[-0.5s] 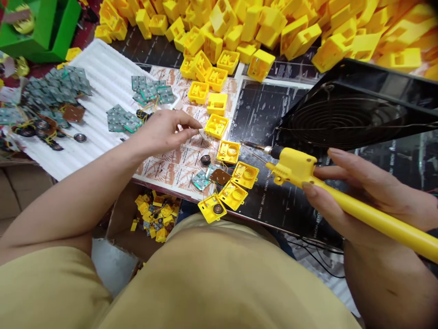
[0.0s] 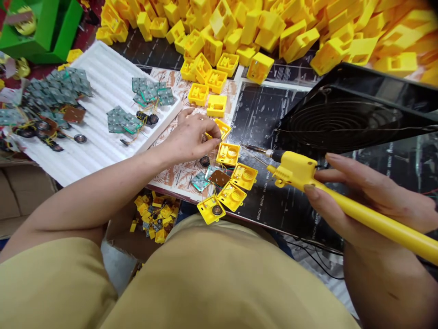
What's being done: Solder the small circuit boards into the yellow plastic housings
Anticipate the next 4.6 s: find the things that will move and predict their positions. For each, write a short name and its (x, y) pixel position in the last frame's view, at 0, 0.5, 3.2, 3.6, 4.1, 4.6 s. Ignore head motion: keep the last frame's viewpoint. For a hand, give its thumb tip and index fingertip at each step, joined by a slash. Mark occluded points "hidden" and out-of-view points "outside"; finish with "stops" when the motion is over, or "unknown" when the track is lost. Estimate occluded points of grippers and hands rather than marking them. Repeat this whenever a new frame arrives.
yellow soldering gun: (296, 171) (283, 171) (313, 158) (269, 156) (285, 162) (277, 158)
yellow plastic housing: (221, 129) (221, 129) (239, 178) (243, 184) (260, 193) (254, 189)
yellow plastic housing: (216, 105) (216, 105) (232, 154) (235, 156) (236, 169) (231, 166)
left hand: (217, 140)/(217, 143) (217, 144)/(216, 148) (224, 183)/(233, 173) (224, 160)/(238, 146) (235, 168)/(237, 151) (242, 183)/(232, 156)
right hand: (299, 185)/(327, 158) (289, 185)/(306, 164) (285, 194)/(278, 187) (245, 194)/(247, 181) (246, 206)/(259, 183) (243, 198)/(254, 179)

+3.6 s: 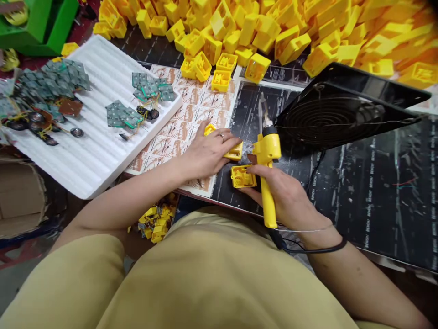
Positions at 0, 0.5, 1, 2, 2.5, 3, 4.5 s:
yellow soldering gun: (268, 149) (282, 154) (274, 151) (271, 157) (293, 163) (279, 143) (278, 197)
yellow plastic housing: (243, 176) (258, 184) (253, 181) (265, 188) (269, 188) (265, 184) (283, 186)
yellow plastic housing: (234, 151) (236, 163) (230, 161) (250, 182) stops
yellow plastic housing: (209, 131) (209, 131) (209, 131) (227, 177) stops
left hand: (223, 155)/(237, 141) (234, 162)/(236, 146) (241, 177)/(230, 151) (228, 188)/(229, 157) (131, 99)/(129, 107) outside (219, 166)/(218, 166)
right hand: (244, 187)/(246, 173) (246, 199)/(258, 175) (243, 191)/(253, 172) (254, 195)/(250, 178) (280, 188)/(269, 181) (245, 181)/(249, 165) (286, 217)/(290, 217)

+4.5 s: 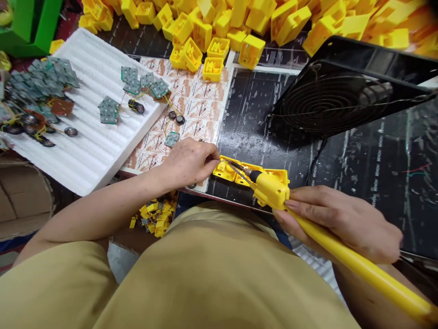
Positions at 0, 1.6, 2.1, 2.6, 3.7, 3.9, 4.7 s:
yellow soldering gun: (272, 190) (282, 154) (284, 140) (282, 204) (303, 182) (310, 159) (262, 148)
yellow plastic housing: (277, 178) hidden (267, 182) (269, 183) (269, 183) (269, 183) hidden
yellow plastic housing: (246, 175) (249, 175) (244, 173) (247, 176) (247, 176) (247, 176) (241, 167)
left hand: (213, 160)/(213, 161) (212, 166)/(210, 170) (212, 164)/(213, 168) (210, 166)/(208, 170) (209, 166)/(209, 170) (210, 165)/(209, 169) (169, 140)/(165, 138)
right hand: (279, 211)/(283, 210) (256, 188)/(253, 179) (241, 182)/(248, 168) (292, 222)/(297, 206) (306, 209)/(343, 184) (279, 197)/(281, 175) (242, 179)/(243, 166)

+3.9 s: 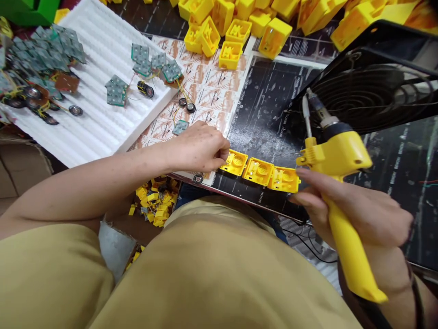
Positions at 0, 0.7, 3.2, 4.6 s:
yellow soldering gun: (335, 156) (276, 143) (320, 203) (320, 201)
yellow plastic housing: (259, 171) (251, 162) (276, 171) (276, 171)
yellow plastic housing: (234, 163) (228, 160) (249, 166) (247, 164)
left hand: (218, 157)/(217, 161) (177, 127)/(173, 126) (234, 158)/(227, 164) (238, 160)/(228, 164)
right hand: (292, 195)/(300, 171) (250, 174)/(254, 161) (322, 225)/(344, 229) (316, 227)/(341, 228)

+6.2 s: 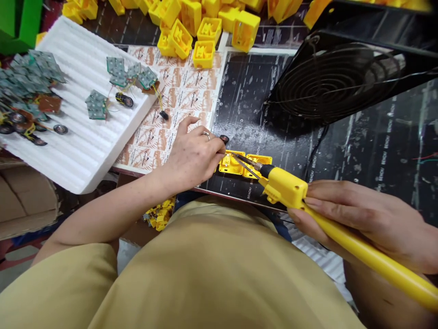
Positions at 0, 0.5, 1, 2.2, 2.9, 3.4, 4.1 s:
yellow soldering gun: (286, 188) (310, 176) (344, 159) (289, 148) (280, 146) (286, 143) (283, 133)
yellow plastic housing: (203, 54) (203, 54) (203, 54) (249, 168) (244, 172) (247, 172) (259, 168)
yellow plastic housing: hidden hidden hidden (224, 82) (223, 168) (241, 163) (241, 163)
yellow plastic housing: hidden hidden hidden hidden (208, 131) (208, 133) (212, 157)
left hand: (221, 150)/(220, 155) (223, 151)/(219, 157) (223, 149)/(220, 152) (225, 99)/(218, 70) (220, 184)/(224, 149) (213, 147)/(229, 124) (173, 107)/(178, 103)

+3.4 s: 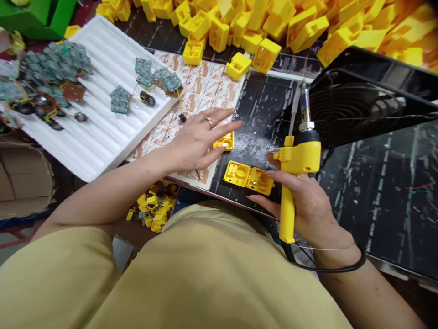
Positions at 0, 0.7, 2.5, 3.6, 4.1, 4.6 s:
yellow soldering gun: (300, 158) (298, 149) (294, 190) hidden (298, 185) (283, 197)
yellow plastic housing: (261, 181) (272, 178) stops
yellow plastic housing: (224, 140) (226, 163) (231, 162) stops
left hand: (228, 154)/(245, 134) (193, 112)/(197, 109) (220, 153)/(221, 155) (223, 138)/(222, 140) (219, 151)/(220, 156) (217, 159)/(215, 163)
right hand: (250, 192)/(261, 173) (254, 184)/(262, 165) (291, 208)/(315, 189) unknown

